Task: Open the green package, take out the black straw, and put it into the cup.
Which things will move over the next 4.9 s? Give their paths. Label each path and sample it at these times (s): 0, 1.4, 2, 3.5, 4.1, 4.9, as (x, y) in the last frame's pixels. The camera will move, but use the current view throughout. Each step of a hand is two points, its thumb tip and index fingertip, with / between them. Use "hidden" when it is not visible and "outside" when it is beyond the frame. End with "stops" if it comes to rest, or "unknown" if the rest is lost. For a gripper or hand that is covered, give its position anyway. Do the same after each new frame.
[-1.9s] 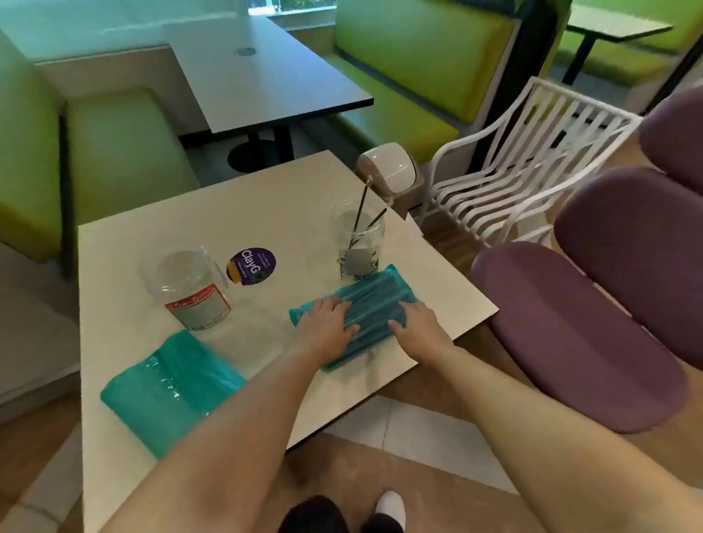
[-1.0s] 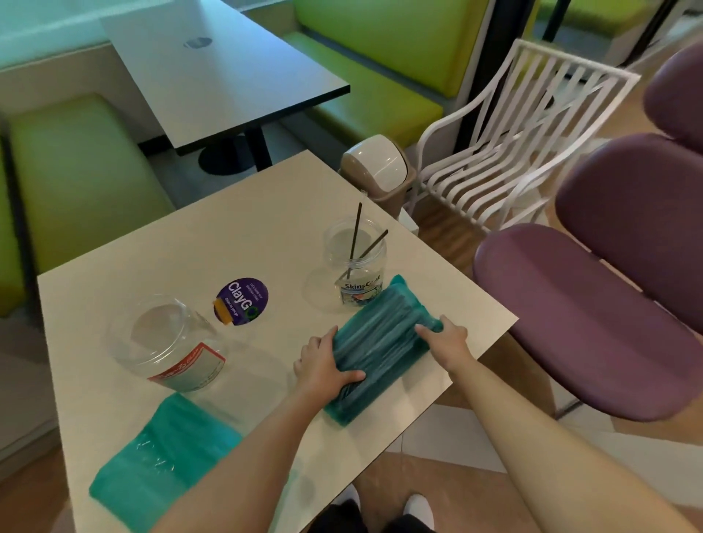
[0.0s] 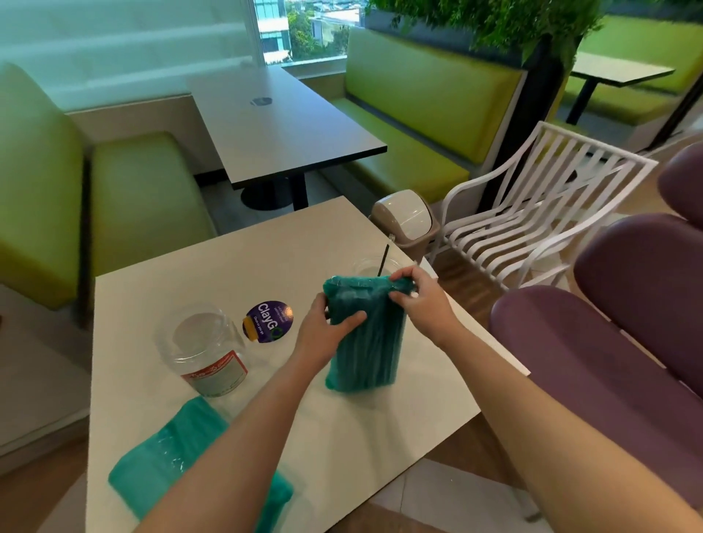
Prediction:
green plastic straw package: (366, 335) (352, 330) (334, 328) (375, 347) (359, 342) (356, 339)
left hand: (364, 311)/(341, 290) (338, 299)/(328, 281) (317, 293)/(302, 278) (363, 348)/(334, 295) (359, 349)/(341, 316) (346, 282)/(337, 268)
right hand: (394, 291)/(390, 278) (419, 257)/(418, 258) (452, 245)/(452, 247) (394, 329)/(382, 312) (388, 324)/(376, 300) (375, 280)/(382, 271)

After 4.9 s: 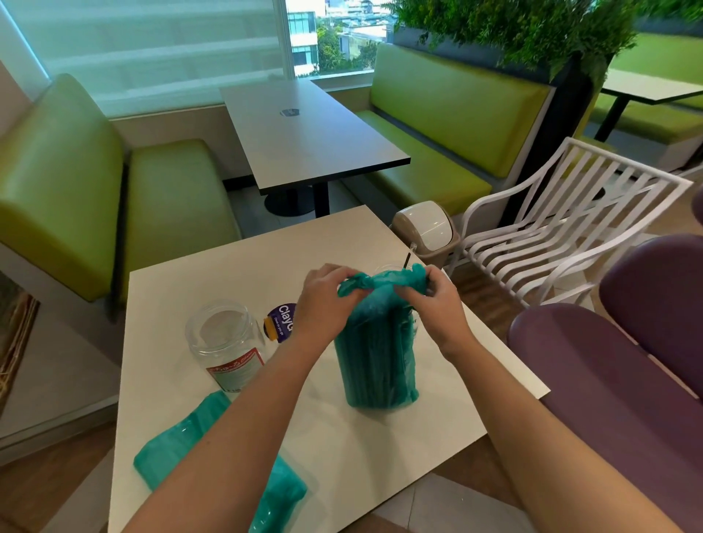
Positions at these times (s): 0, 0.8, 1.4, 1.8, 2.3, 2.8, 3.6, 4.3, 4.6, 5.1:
green plastic straw package: (377, 343) (375, 343) (375, 358) (374, 372) (374, 374) (375, 385) (376, 388) (375, 389) (358, 377) (348, 362)
large bundle of wrapped black straws: hidden hidden (378, 315) (374, 328) (375, 331) (370, 335) (356, 329) (355, 328) (346, 316) (331, 306)
small bunch of black straws: hidden hidden hidden hidden hidden hidden hidden (383, 327) (389, 315) (373, 305)
left hand: (370, 287)/(361, 273) (341, 287)/(370, 275) (358, 340)/(358, 284) (353, 359)/(358, 303) (347, 312)/(351, 314) (338, 353)/(353, 332) (375, 354)/(341, 322) (379, 366)/(345, 323) (367, 344)/(334, 314) (354, 329)/(321, 303)
right hand: (397, 287)/(405, 278) (386, 273)/(385, 287) (404, 325)/(384, 293) (403, 339)/(378, 311) (407, 337)/(369, 300) (403, 346)/(381, 328) (396, 358)/(391, 324) (376, 331)/(377, 323) (381, 313)/(382, 302) (360, 305)/(367, 292)

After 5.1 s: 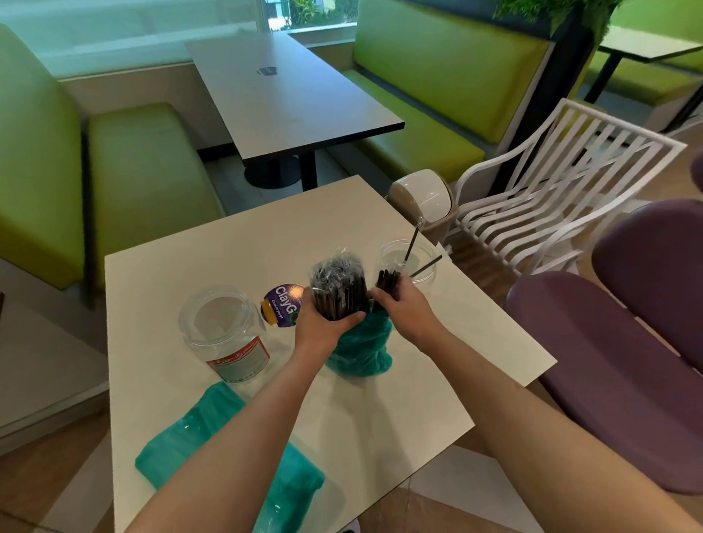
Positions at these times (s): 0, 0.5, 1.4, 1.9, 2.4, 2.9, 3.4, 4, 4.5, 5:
green plastic straw package: (360, 347) (355, 342) (371, 318) (374, 316) (371, 316) (371, 318) (367, 322) (366, 328) (373, 334) (367, 333)
large bundle of wrapped black straws: (338, 289) (329, 283) (346, 269) (348, 268) (347, 268) (346, 269) (340, 273) (336, 276) (340, 278) (331, 276)
small bunch of black straws: (386, 287) (371, 277) (453, 205) (433, 229) (413, 229) (410, 232) (419, 219) stops
left hand: (366, 312)/(326, 286) (357, 298)/(317, 281) (369, 281)/(329, 269) (373, 281)/(333, 267) (370, 281)/(331, 266) (369, 283)/(328, 268) (362, 288)/(325, 276) (360, 290)/(327, 280) (375, 301)/(332, 279) (359, 287)/(322, 273)
right hand: (371, 287)/(377, 272) (368, 280)/(371, 278) (424, 200)/(432, 200) (407, 245)/(425, 226) (381, 229)/(394, 229) (377, 239)/(391, 236) (384, 254)/(383, 230) (365, 268)/(368, 265) (363, 277)/(364, 272) (361, 275)/(361, 265)

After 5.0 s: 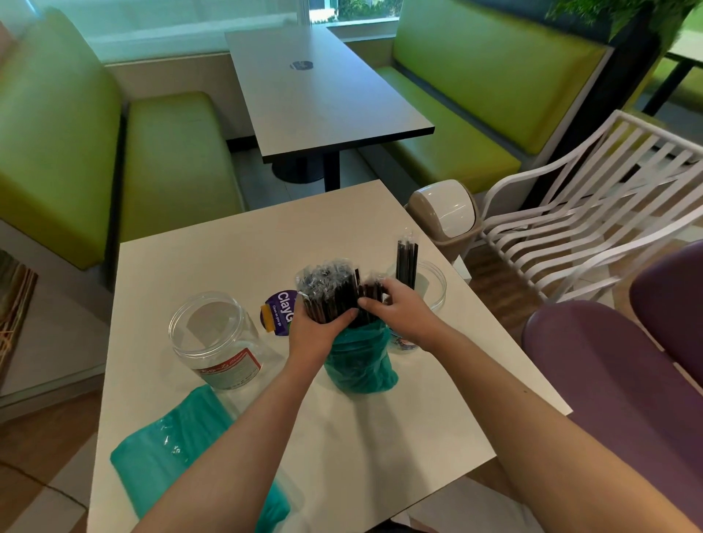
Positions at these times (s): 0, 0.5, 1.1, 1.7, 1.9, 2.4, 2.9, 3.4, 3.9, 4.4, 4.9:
small bunch of black straws: (372, 295) (379, 290) (377, 288) (395, 254) (423, 215) (415, 271) (408, 268) (409, 267) (409, 267) (409, 267) hidden
right hand: (359, 298)/(361, 286) (356, 296)/(363, 283) (361, 288)/(366, 278) (392, 220)/(396, 212) (434, 170)/(438, 166) (406, 243)/(420, 240) (389, 277)/(413, 252) (364, 294)/(374, 252) (365, 300)/(371, 284) (357, 306)/(366, 292) (375, 283)/(381, 281)

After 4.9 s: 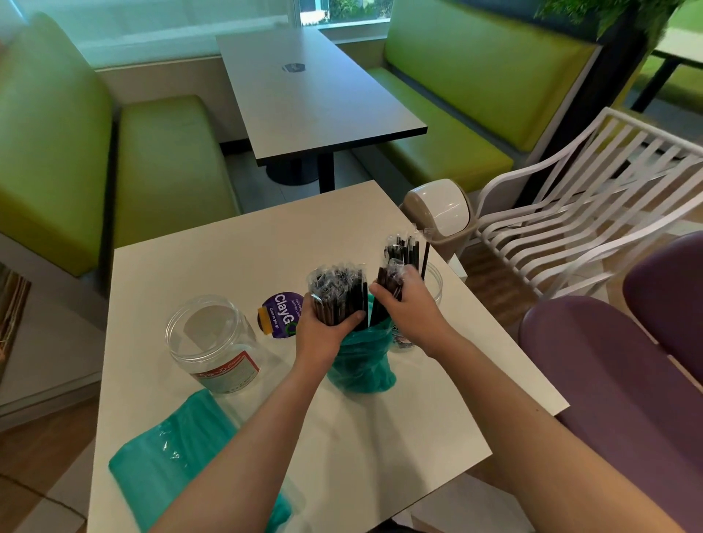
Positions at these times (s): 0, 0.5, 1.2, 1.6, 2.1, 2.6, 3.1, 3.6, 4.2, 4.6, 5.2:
small bunch of black straws: (386, 290) (412, 238) (425, 266) (419, 269) (413, 268) (412, 270) (412, 270) (412, 270) hidden hidden hidden
small bunch of black straws: hidden hidden hidden hidden hidden (365, 295) (371, 302) (375, 305) (382, 291) (397, 270) (384, 276)
right hand: (372, 282)/(377, 280) (414, 196)/(416, 198) (415, 244)/(432, 231) (413, 268)/(430, 245) (407, 271)/(422, 245) (356, 309)/(372, 267) (357, 299)/(362, 290) (362, 300)/(364, 293) (372, 270)/(375, 273) (393, 229)/(394, 232) (376, 249)/(381, 237)

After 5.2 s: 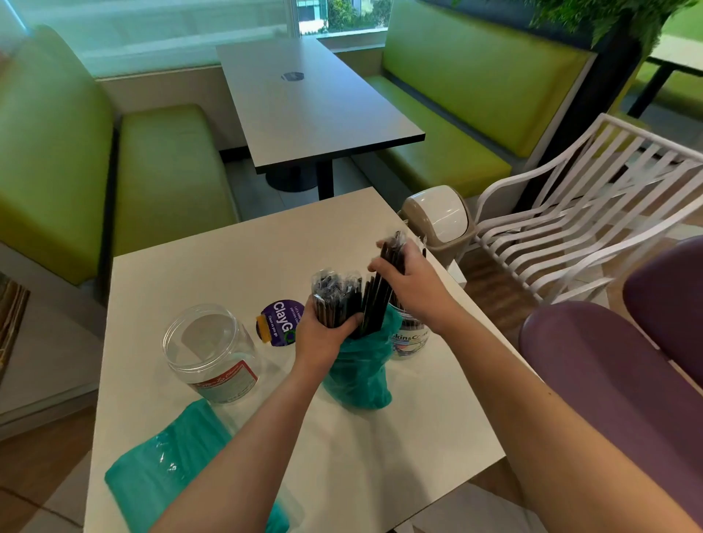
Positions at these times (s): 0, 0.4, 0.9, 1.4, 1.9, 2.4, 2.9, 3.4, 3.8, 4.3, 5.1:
green plastic straw package: (359, 368) (357, 363) (357, 363) (357, 363) (355, 363) (355, 364) (353, 371) (355, 384) (358, 384) (361, 375) (360, 374)
large bundle of wrapped black straws: (336, 300) (338, 295) (337, 297) (335, 298) (332, 296) (333, 298) (328, 302) (322, 302) (325, 300) (335, 297) (336, 301)
small bunch of black straws: (382, 285) (416, 235) (428, 261) (420, 275) (406, 289) (407, 289) (416, 277) (416, 277) (416, 277) hidden hidden
small bunch of black straws: hidden hidden hidden hidden hidden hidden hidden (362, 312) (371, 314) (401, 283) (428, 264)
left hand: (362, 313)/(329, 293) (358, 307)/(325, 288) (358, 308)/(325, 290) (355, 310)/(322, 292) (353, 307)/(319, 291) (354, 309)/(318, 293) (348, 310)/(316, 297) (352, 315)/(327, 302) (356, 311)/(332, 299) (361, 305)/(331, 293) (363, 310)/(331, 295)
right hand: (374, 257)/(379, 245) (424, 183)/(425, 187) (420, 223)/(434, 219) (406, 274)/(427, 241) (368, 270)/(380, 240) (384, 268)/(391, 241) (368, 307)/(371, 293) (349, 319)/(353, 305) (355, 320)/(357, 307) (393, 263)/(393, 262) (418, 239)/(430, 227)

